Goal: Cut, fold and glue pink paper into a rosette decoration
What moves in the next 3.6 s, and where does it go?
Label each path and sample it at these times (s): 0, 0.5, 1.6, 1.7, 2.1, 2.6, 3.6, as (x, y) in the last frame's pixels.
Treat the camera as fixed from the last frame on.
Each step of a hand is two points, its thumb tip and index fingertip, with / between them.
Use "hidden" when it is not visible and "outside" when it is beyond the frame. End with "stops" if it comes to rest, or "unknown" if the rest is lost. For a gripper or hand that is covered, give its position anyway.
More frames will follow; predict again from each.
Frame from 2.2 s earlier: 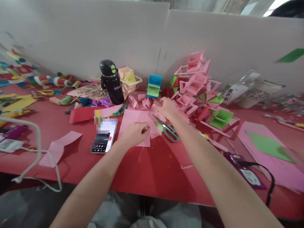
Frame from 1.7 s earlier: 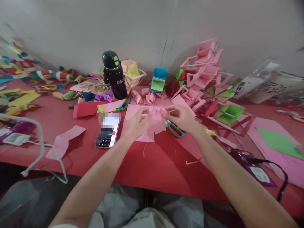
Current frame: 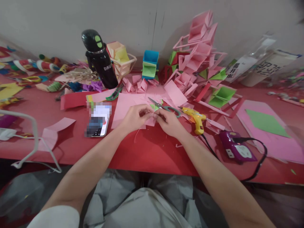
yellow hot glue gun: (197, 117) (197, 117) (196, 116) (196, 116) (203, 116) (206, 108) (182, 107)
folded pink paper petal: (151, 118) (151, 115) (150, 114) (150, 114) (151, 113) (150, 113) (149, 112)
left hand: (153, 114)/(153, 115) (148, 112)/(151, 109) (144, 114)/(149, 109) (145, 113)/(150, 109) (146, 113)/(151, 108) (146, 112)/(149, 107) (144, 113)/(146, 106)
right hand: (154, 115)/(154, 120) (157, 113)/(157, 115) (197, 126)/(199, 130) (195, 126)/(198, 129) (206, 126)/(204, 128) (196, 120)/(198, 119) (171, 114)/(171, 113)

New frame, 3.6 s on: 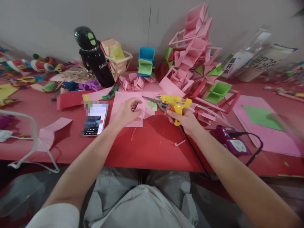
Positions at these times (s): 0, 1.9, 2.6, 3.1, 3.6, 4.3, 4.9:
yellow hot glue gun: (177, 104) hidden hidden (172, 112) stops
left hand: (140, 111)/(142, 104) (147, 114)/(150, 105) (148, 114)/(150, 105) (147, 114)/(150, 105) (147, 114)/(150, 105) (148, 114)/(150, 105) (147, 111)/(148, 103)

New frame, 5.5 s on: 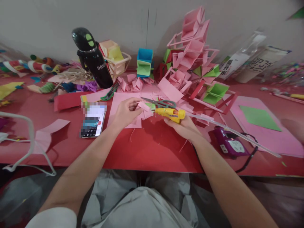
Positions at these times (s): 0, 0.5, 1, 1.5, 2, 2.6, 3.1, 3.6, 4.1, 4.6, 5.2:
yellow hot glue gun: (172, 114) (201, 116) stops
folded pink paper petal: hidden hidden hidden (138, 83) (137, 83) (144, 79) (154, 102) (147, 106) (144, 106) (144, 104) (144, 102)
left hand: (143, 110)/(143, 102) (143, 110)/(144, 102) (143, 111)/(144, 103) (141, 110)/(143, 102) (136, 109)/(141, 100) (136, 107)/(139, 97) (139, 109)/(140, 99) (140, 110)/(144, 105) (141, 111)/(145, 105) (144, 103)/(143, 102) (143, 103)/(143, 101)
right hand: (165, 119)/(164, 116) (191, 121)/(197, 125) (196, 131)/(204, 122) (173, 123)/(171, 118) (137, 88)/(138, 79) (147, 82)/(147, 82) (158, 106)/(156, 101) (152, 108)/(147, 102) (149, 110)/(143, 104) (141, 117)/(140, 109) (149, 108)/(145, 104)

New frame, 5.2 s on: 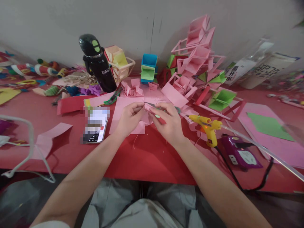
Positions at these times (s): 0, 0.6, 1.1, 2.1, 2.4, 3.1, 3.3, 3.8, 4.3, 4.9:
folded pink paper petal: (147, 115) (149, 114) (149, 115) (150, 121) (150, 121) (148, 115) stops
folded pink paper petal: (149, 110) (153, 109) (153, 112) (154, 119) (154, 119) (154, 114) (154, 113) (156, 113) (156, 114) (154, 114)
left hand: (147, 109)/(147, 106) (150, 109)/(149, 107) (148, 110)/(150, 108) (152, 114)/(150, 117) (152, 115)/(150, 116) (153, 124)/(151, 109) (154, 123)/(152, 108) (151, 116)/(150, 109) (150, 115)/(151, 108) (152, 115)/(150, 104)
right hand: (153, 114)/(149, 110) (151, 113)/(156, 108) (151, 114)/(156, 119) (153, 119)/(158, 125) (152, 119)/(156, 125) (153, 114)/(154, 117) (154, 114)/(157, 118) (156, 114)/(158, 119) (155, 115)/(158, 122) (153, 123)/(153, 108)

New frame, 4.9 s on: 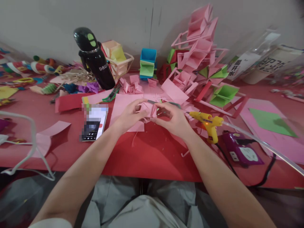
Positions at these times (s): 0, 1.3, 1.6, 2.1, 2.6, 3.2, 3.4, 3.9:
folded pink paper petal: (147, 111) (150, 111) (149, 113) (149, 112) (148, 111) (146, 111) (148, 113) (148, 119)
folded pink paper petal: (152, 111) (154, 110) (153, 111) (153, 111) (153, 111) (151, 111) (153, 112) (151, 117)
left hand: (151, 112)/(149, 101) (153, 120)/(152, 103) (152, 118)/(150, 104) (152, 118)/(151, 104) (152, 115)/(151, 106) (151, 119)/(150, 106) (152, 118)/(150, 109) (151, 112)/(149, 114)
right hand: (152, 120)/(153, 105) (155, 120)/(155, 110) (157, 116)/(155, 112) (154, 120)/(154, 112) (152, 122)/(153, 109) (153, 113)/(156, 112) (153, 112)/(155, 113) (150, 116)/(151, 118)

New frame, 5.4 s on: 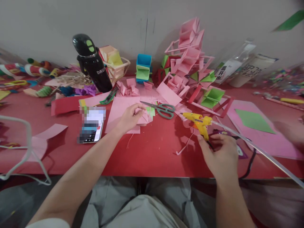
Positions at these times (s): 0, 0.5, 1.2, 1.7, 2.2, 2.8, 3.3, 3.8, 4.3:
yellow hot glue gun: (200, 122) (185, 115) (167, 116) (167, 116) (167, 116) (167, 116) (166, 117) (171, 119) (179, 120)
left hand: (147, 111)/(146, 112) (147, 115)/(147, 110) (148, 117)/(144, 117) (146, 117)/(145, 118) (146, 117)/(145, 118) (146, 115)/(144, 114) (144, 113)/(143, 110) (141, 111)/(140, 107) (142, 112)/(140, 107)
right hand: (198, 136)/(207, 136) (179, 124)/(178, 122) (161, 122)/(159, 122) (162, 123)/(161, 123) (162, 123)/(161, 124) (162, 124)/(162, 125) (162, 125)/(157, 121) (166, 124)/(165, 122) (172, 128)/(178, 125)

